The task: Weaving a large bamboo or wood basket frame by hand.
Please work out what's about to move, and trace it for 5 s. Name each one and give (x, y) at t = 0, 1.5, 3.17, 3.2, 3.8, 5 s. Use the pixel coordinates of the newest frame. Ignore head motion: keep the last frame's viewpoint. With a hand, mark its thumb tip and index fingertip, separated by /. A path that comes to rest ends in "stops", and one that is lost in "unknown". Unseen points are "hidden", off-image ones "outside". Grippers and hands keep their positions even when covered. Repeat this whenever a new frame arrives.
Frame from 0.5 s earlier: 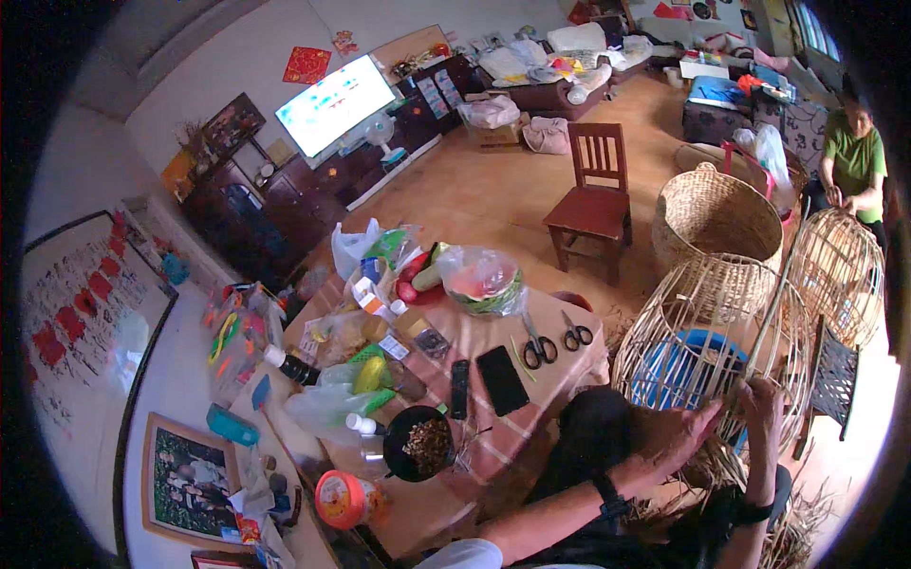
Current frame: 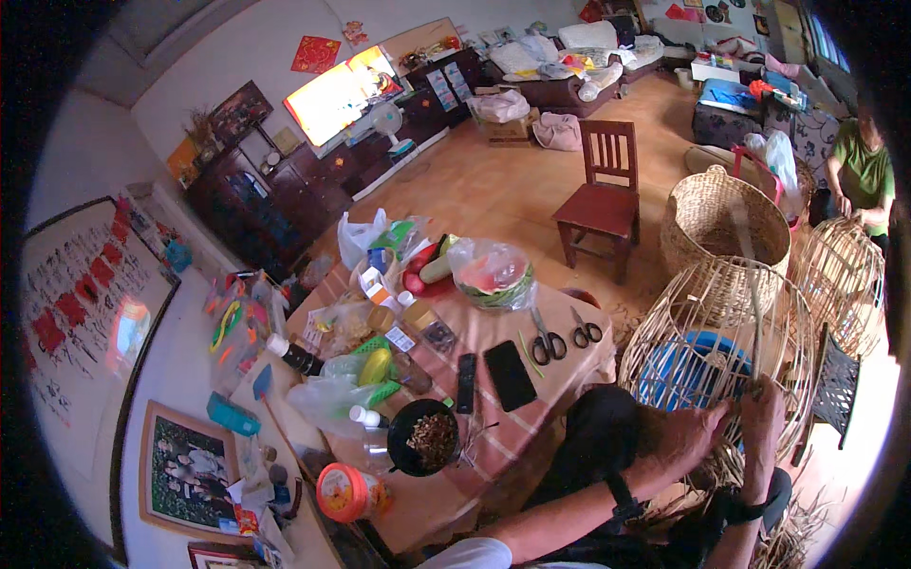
large open bamboo basket frame: (716, 358) (714, 358) (743, 369) (742, 369) (722, 354) (732, 358)
long bamboo weaving strip: (753, 306) (751, 310) (712, 381) (710, 386) hidden hidden
left hand: (717, 421)/(724, 406) (717, 419)/(731, 391) (700, 432)/(708, 427) (700, 433)/(709, 427) (708, 433)/(716, 430) (716, 431)/(723, 426)
right hand: (746, 396)/(754, 388) (755, 407)/(752, 415) (737, 457)/(744, 460) (737, 464)/(743, 467) (728, 452)/(740, 447) (735, 447)/(744, 438)

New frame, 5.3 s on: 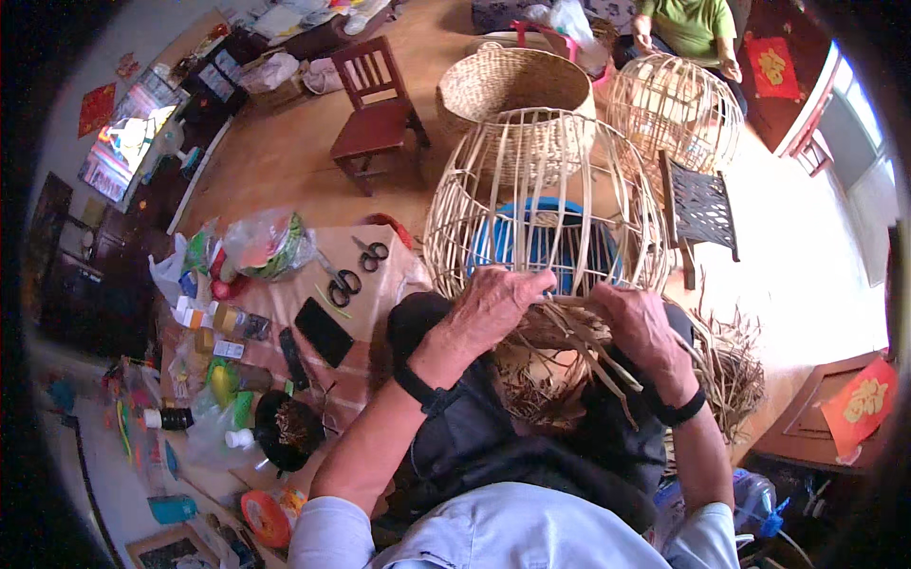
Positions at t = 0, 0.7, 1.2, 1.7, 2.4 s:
large open bamboo basket frame: (547, 220) (550, 221) (537, 222) (526, 221) (519, 221)
long bamboo weaving strip: (595, 353) (640, 344) (603, 324) (640, 289) (617, 205)
left hand: (533, 291)/(548, 281) (525, 293)/(546, 286) (554, 329)/(560, 305) (564, 309)/(563, 296) (563, 321)/(559, 281)
right hand: (598, 309)/(606, 308) (573, 359)/(582, 345) (625, 341)/(633, 357) (637, 319)/(634, 309) (582, 260)/(579, 252)

